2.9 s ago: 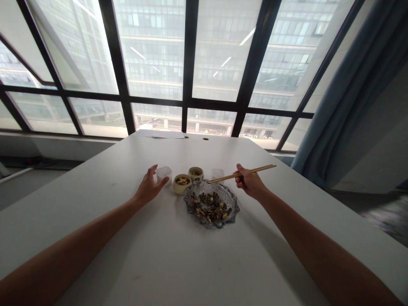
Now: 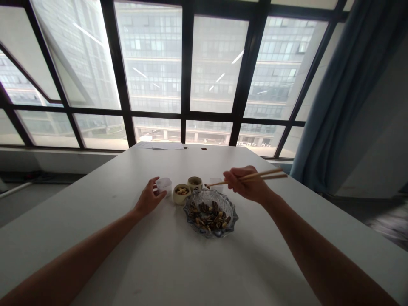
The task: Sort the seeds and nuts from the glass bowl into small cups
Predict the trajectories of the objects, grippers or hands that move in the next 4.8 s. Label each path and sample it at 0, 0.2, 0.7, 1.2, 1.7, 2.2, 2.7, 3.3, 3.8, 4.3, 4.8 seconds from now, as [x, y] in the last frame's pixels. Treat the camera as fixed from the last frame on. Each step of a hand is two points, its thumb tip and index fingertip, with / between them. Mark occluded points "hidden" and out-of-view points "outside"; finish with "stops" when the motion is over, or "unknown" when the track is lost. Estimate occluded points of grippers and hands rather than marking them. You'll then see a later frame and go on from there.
pair of wooden chopsticks: [245, 178] [253, 213] [228, 174] [197, 169] [238, 189] [239, 194] [241, 185] [254, 182] [249, 184] [253, 183] [243, 186]
right hand: [222, 176]/[230, 187] [213, 201]/[232, 211] [218, 159]/[214, 175] [186, 162]/[187, 173] [223, 183]/[226, 196] [224, 189]/[224, 201] [238, 172]/[233, 185] [242, 172]/[238, 180] [234, 177]/[235, 186] [239, 173]/[237, 183] [225, 183]/[230, 195]

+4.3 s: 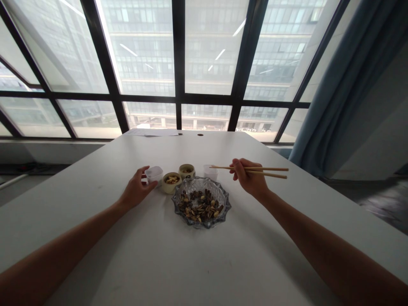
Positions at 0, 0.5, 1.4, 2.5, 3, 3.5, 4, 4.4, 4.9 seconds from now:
pair of wooden chopsticks: [249, 170] [237, 174] [243, 166] [223, 160] [220, 174] [218, 177] [222, 168] [229, 176] [223, 173]
right hand: [233, 159]/[230, 170] [216, 171]/[222, 183] [232, 155]/[227, 168] [205, 152]/[209, 169] [204, 168]/[208, 183] [200, 174]/[204, 186] [219, 153]/[217, 167] [214, 167]/[212, 176] [208, 166]/[207, 174]

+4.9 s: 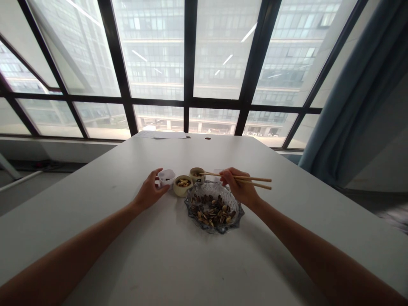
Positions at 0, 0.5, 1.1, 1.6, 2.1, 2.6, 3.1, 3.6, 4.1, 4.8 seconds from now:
pair of wooden chopsticks: [237, 178] [248, 183] [230, 187] [239, 182] [244, 174] [235, 178] [233, 180] [239, 172] [246, 171] [235, 178]
left hand: [169, 184]/[162, 170] [169, 184]/[162, 169] [169, 184]/[162, 170] [169, 184]/[162, 170] [169, 185]/[162, 170] [169, 185]/[163, 170] [168, 184]/[162, 169] [161, 184]/[160, 167] [164, 178]/[154, 168] [163, 186]/[163, 169]
right hand: [223, 171]/[220, 178] [230, 181]/[239, 194] [215, 182]/[223, 193] [222, 176]/[233, 190] [226, 168]/[234, 183] [218, 172]/[224, 185] [217, 173]/[221, 186] [234, 160]/[234, 172] [239, 157]/[234, 171] [223, 171]/[220, 175]

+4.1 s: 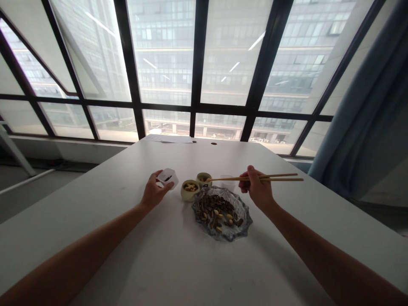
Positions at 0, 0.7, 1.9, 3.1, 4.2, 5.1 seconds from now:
pair of wooden chopsticks: [254, 178] [243, 185] [246, 180] [245, 180] [238, 191] [244, 190]
left hand: [172, 182]/[162, 171] [170, 190]/[171, 173] [174, 188]/[169, 172] [169, 188]/[166, 169] [175, 188]/[168, 172] [177, 188]/[170, 173]
right hand: [248, 164]/[242, 178] [231, 178]/[228, 181] [238, 170]/[235, 183] [240, 167]/[239, 180] [227, 181]/[227, 196] [228, 185]/[231, 199]

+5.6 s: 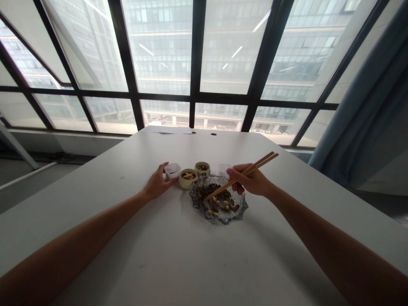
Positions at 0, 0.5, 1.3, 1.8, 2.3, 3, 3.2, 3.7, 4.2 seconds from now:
pair of wooden chopsticks: [242, 176] [245, 179] [251, 170] [246, 174] [249, 171] [265, 167] [267, 166] [261, 162] [268, 158]
right hand: [225, 171]/[231, 183] [226, 176]/[234, 189] [234, 163]/[240, 178] [231, 168]/[238, 181] [234, 164]/[239, 177] [246, 159]/[250, 170] [247, 158]/[250, 169] [246, 153]/[247, 166] [253, 148]/[251, 161]

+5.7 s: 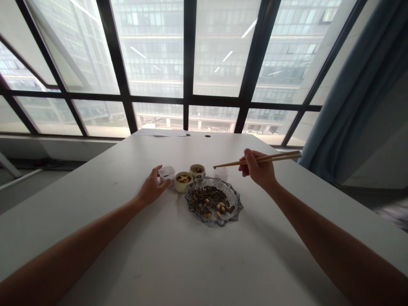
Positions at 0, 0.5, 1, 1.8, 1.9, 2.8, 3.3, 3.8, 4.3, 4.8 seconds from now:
pair of wooden chopsticks: [257, 160] [257, 161] [245, 176] [248, 164] [249, 164] [245, 176] [245, 187] [245, 185] [251, 190] [249, 189]
right hand: [244, 149]/[240, 163] [242, 150]/[242, 163] [229, 168]/[237, 184] [242, 148]/[242, 166] [241, 148]/[242, 165] [236, 163]/[232, 180] [231, 178]/[231, 193] [229, 178]/[231, 193] [236, 180]/[234, 196] [234, 179]/[233, 194]

